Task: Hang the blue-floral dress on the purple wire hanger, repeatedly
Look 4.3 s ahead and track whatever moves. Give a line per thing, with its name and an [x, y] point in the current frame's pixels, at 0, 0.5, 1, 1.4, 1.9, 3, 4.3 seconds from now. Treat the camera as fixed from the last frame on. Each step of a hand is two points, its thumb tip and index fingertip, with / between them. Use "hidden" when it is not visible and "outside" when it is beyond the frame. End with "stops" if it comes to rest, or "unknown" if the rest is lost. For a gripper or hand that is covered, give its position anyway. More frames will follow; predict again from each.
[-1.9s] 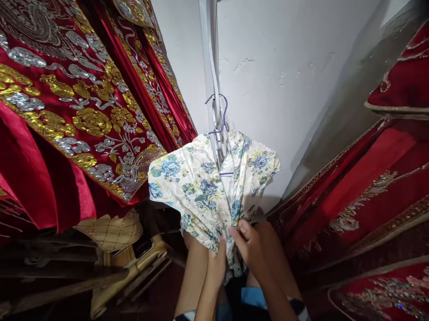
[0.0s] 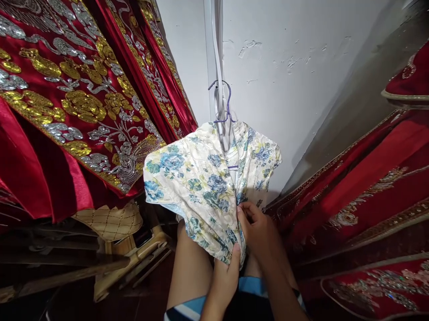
white dress with blue flowers: [213, 185] [212, 187] [216, 184] [219, 191] [225, 187] [236, 177] [220, 185]
left hand: [237, 243]/[236, 228] [234, 245]/[232, 228] [221, 239]/[214, 226] [220, 239]/[212, 225] [226, 238]/[217, 224] [232, 167]/[235, 167] [158, 162]/[159, 160]

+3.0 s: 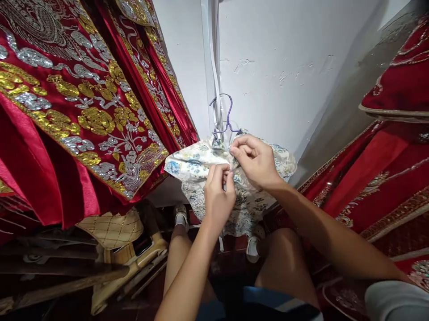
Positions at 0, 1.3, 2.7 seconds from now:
white dress with blue flowers: [235, 183] [220, 190] [242, 243]
left hand: [231, 174]/[233, 174] [160, 170]/[161, 168] [234, 224]/[230, 235]
right hand: [232, 150]/[233, 152] [225, 210]/[223, 213] [240, 234]/[238, 234]

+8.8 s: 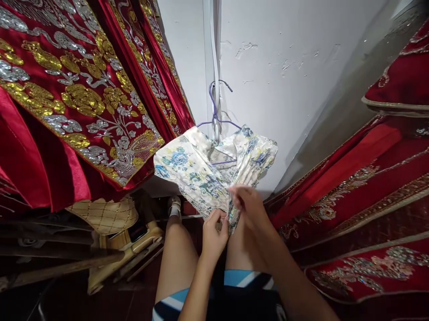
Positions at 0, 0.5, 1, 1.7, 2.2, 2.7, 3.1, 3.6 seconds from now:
white dress with blue flowers: [218, 177] [217, 173] [223, 181] [216, 174] [234, 202] [231, 232] [225, 220] [211, 198]
left hand: [227, 217]/[228, 222] [220, 201]/[223, 200] [220, 151]/[225, 150] unknown
right hand: [232, 188]/[233, 193] [224, 147]/[223, 150] [226, 154]/[231, 162] [231, 197]/[235, 204] [242, 206]/[244, 217] [237, 204]/[226, 205] [235, 182]/[230, 184] [247, 163]/[246, 165]

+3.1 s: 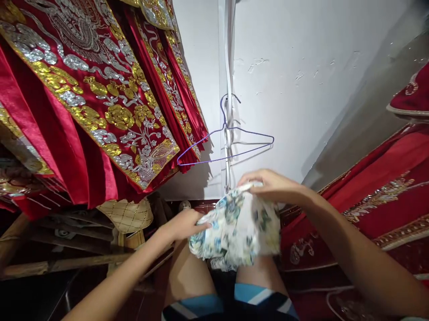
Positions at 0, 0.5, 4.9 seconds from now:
white dress with blue flowers: [236, 229] [222, 205] [219, 187]
left hand: [214, 226]/[198, 233] [181, 189]/[174, 193] [233, 226]/[223, 211]
right hand: [246, 190]/[241, 192] [259, 172]/[259, 174] [245, 221]/[242, 213]

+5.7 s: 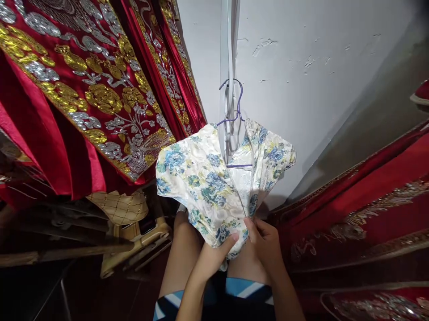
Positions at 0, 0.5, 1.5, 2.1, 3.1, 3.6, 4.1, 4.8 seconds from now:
white dress with blue flowers: [221, 185] [222, 178] [222, 177] [229, 188] [231, 200] [209, 235] [229, 247] [208, 185]
left hand: [237, 232]/[233, 215] [232, 227]/[233, 214] [240, 223]/[246, 223] [249, 136]/[251, 144] [194, 198]/[192, 197] [249, 221]/[254, 231] [244, 219]/[249, 201] [176, 163]/[177, 169]
right hand: [246, 217]/[258, 238] [228, 221]/[232, 238] [252, 128]/[249, 140] [248, 138]/[246, 154] [240, 219]/[246, 237] [238, 219]/[236, 225] unknown

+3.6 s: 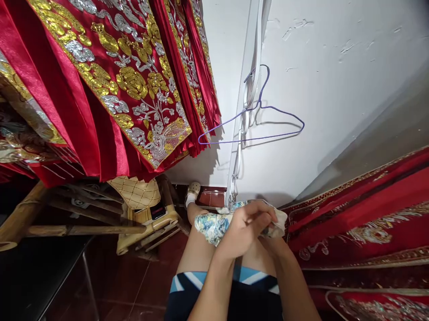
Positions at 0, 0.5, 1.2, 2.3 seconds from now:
white dress with blue flowers: [225, 225] [246, 237] [223, 177] [231, 187]
left hand: [271, 213]/[273, 225] [262, 212]/[267, 195] [193, 153]/[192, 159] [210, 133]/[213, 134]

